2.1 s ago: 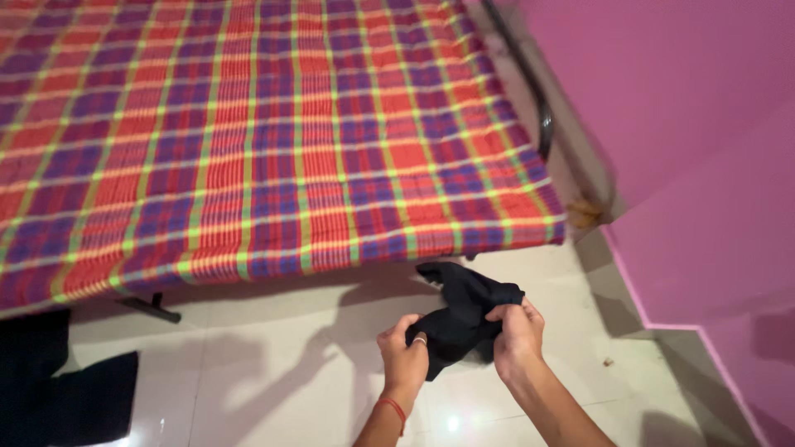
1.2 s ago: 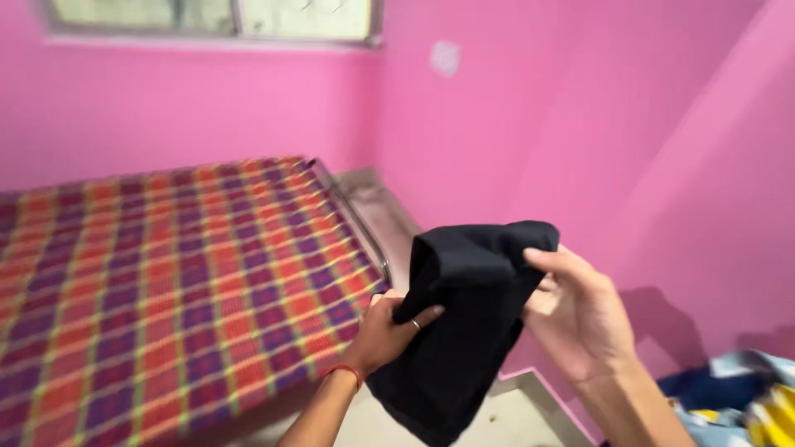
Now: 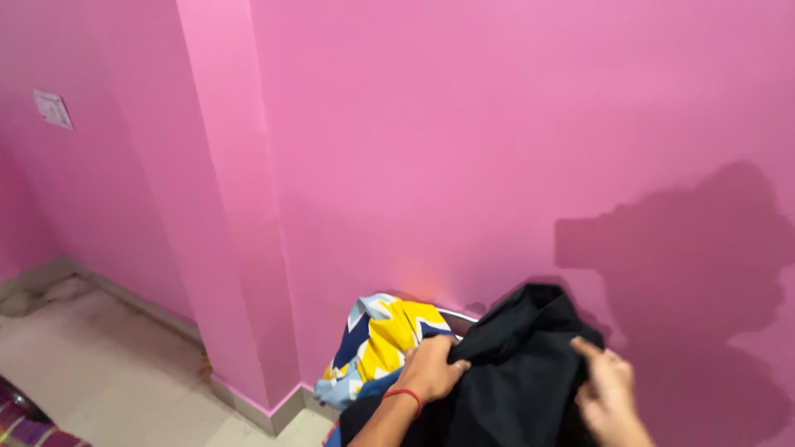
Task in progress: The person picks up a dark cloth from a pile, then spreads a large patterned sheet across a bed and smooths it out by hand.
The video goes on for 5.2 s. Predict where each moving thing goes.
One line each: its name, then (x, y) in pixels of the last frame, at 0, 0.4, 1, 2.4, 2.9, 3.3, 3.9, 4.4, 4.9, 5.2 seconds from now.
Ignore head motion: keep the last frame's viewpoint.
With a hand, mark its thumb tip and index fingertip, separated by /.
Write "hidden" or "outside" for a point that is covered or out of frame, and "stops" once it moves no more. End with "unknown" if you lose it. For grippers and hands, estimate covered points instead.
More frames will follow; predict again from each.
black garment: (515, 372) (492, 386) (474, 414) stops
left hand: (468, 364)/(458, 352) (431, 390)/(426, 355) (338, 388)/(340, 387) unknown
right hand: (576, 341)/(601, 334) (507, 387)/(514, 360) (491, 347)/(482, 344) unknown

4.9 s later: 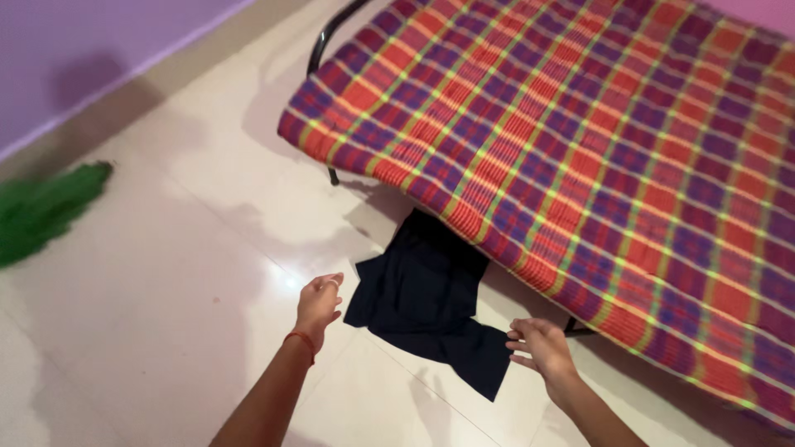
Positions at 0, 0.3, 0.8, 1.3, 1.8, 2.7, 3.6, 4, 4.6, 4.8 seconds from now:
dark navy garment: (425, 298) (425, 298) (432, 295) (429, 301) (431, 312) (715, 384) hidden hidden hidden hidden
left hand: (339, 279)/(340, 279) (364, 280)/(357, 283) (381, 282)/(349, 292) (381, 312)/(376, 312) (372, 271)/(368, 285) (551, 220)/(515, 257) unknown
right hand: (520, 323)/(514, 327) (476, 321)/(475, 323) (464, 318)/(500, 325) (461, 331)/(463, 346) (501, 317)/(499, 334) outside unknown

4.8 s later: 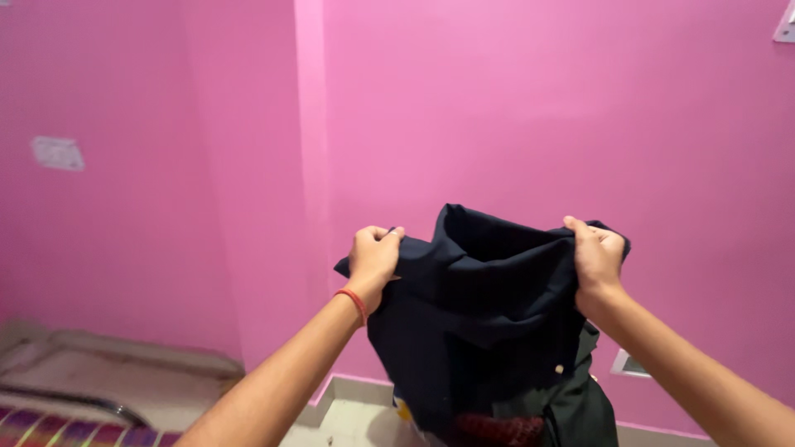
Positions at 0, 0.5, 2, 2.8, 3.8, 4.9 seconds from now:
dark navy garment: (482, 320) (546, 283) (533, 309) (525, 322) stops
yellow and blue zigzag sheet: (405, 415) (405, 415) (405, 415) (458, 274) (398, 295) (399, 295)
left hand: (401, 229)/(396, 246) (494, 205)/(488, 215) (498, 274)/(483, 273) (452, 286)/(441, 293) (334, 259)/(333, 261) (336, 246)/(337, 259)
right hand: (571, 219)/(573, 243) (629, 170)/(640, 197) (519, 274)/(524, 261) (519, 272)/(524, 260) (507, 318)/(494, 290) (463, 314)/(463, 309)

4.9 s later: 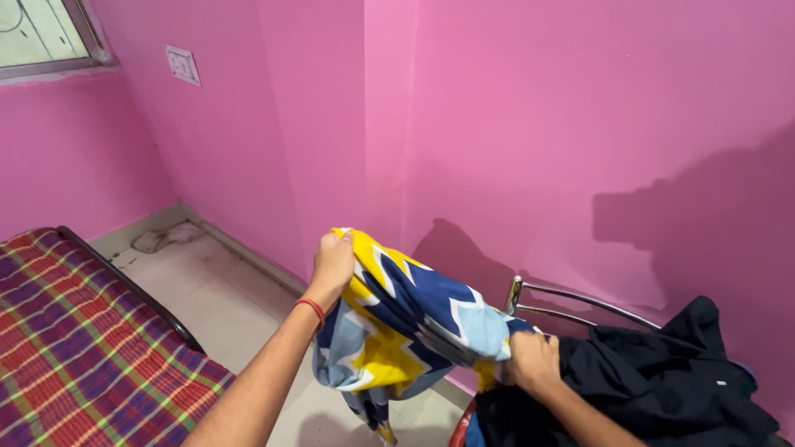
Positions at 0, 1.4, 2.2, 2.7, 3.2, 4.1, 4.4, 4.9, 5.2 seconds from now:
yellow and blue zigzag sheet: (404, 323) (335, 276) outside outside hidden outside outside outside outside
left hand: (348, 231)/(351, 246) (289, 213)/(285, 175) outside outside unknown
right hand: (512, 359)/(516, 351) (434, 167)/(430, 153) (198, 171)/(190, 153) outside outside outside outside outside outside

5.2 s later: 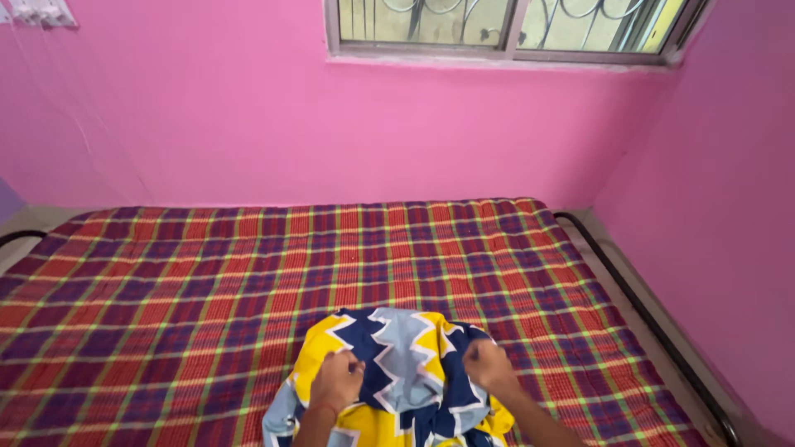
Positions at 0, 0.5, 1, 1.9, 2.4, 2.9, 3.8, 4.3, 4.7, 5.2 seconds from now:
yellow and blue zigzag sheet: (395, 382) (395, 382) (395, 382) (369, 380) (383, 387) (424, 282) (411, 236) (335, 246) (359, 252) (358, 213)
left hand: (362, 365)/(356, 366) (368, 404)/(363, 411) outside outside (325, 342)/(382, 350) (366, 193)/(309, 166) (319, 149)/(327, 141) (353, 207)/(353, 105) (293, 170)/(309, 122) (210, 93)/(215, 65)
right hand: (467, 358)/(467, 358) (462, 413)/(457, 411) outside/(426, 438) (405, 397)/(410, 405) (454, 294)/(442, 288) (507, 191)/(512, 184) (478, 223)/(493, 143) (407, 178)/(407, 182) (432, 183)/(425, 141) (501, 94)/(523, 43)

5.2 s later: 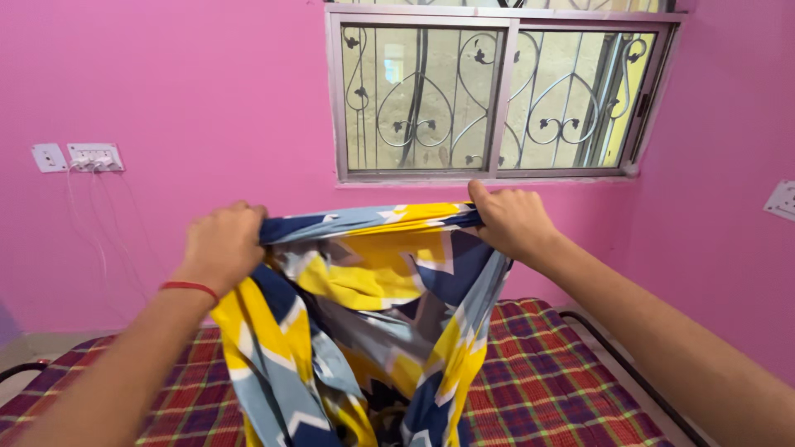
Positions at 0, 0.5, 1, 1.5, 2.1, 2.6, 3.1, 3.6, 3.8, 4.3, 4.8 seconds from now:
yellow and blue zigzag sheet: (366, 329) (325, 314) (340, 274) (407, 292) (381, 377) outside outside outside outside outside outside
left hand: (253, 242)/(259, 222) (111, 230)/(109, 198) (81, 169)/(76, 139) (191, 178)/(201, 162) (244, 264)/(255, 257) (352, 372)/(347, 354) (341, 402)/(346, 382) (251, 400)/(257, 375) (234, 401)/(239, 375) (355, 388)/(362, 374) (350, 416)/(364, 375)
right hand: (472, 229)/(482, 196) (558, 210)/(562, 193) (648, 145)/(660, 134) (623, 158)/(634, 142) (549, 302)/(557, 308) (399, 405)/(400, 361) (395, 387)/(387, 377) (448, 360)/(438, 345) (469, 353)/(463, 342) (388, 412)/(380, 376) (416, 375)/(411, 368)

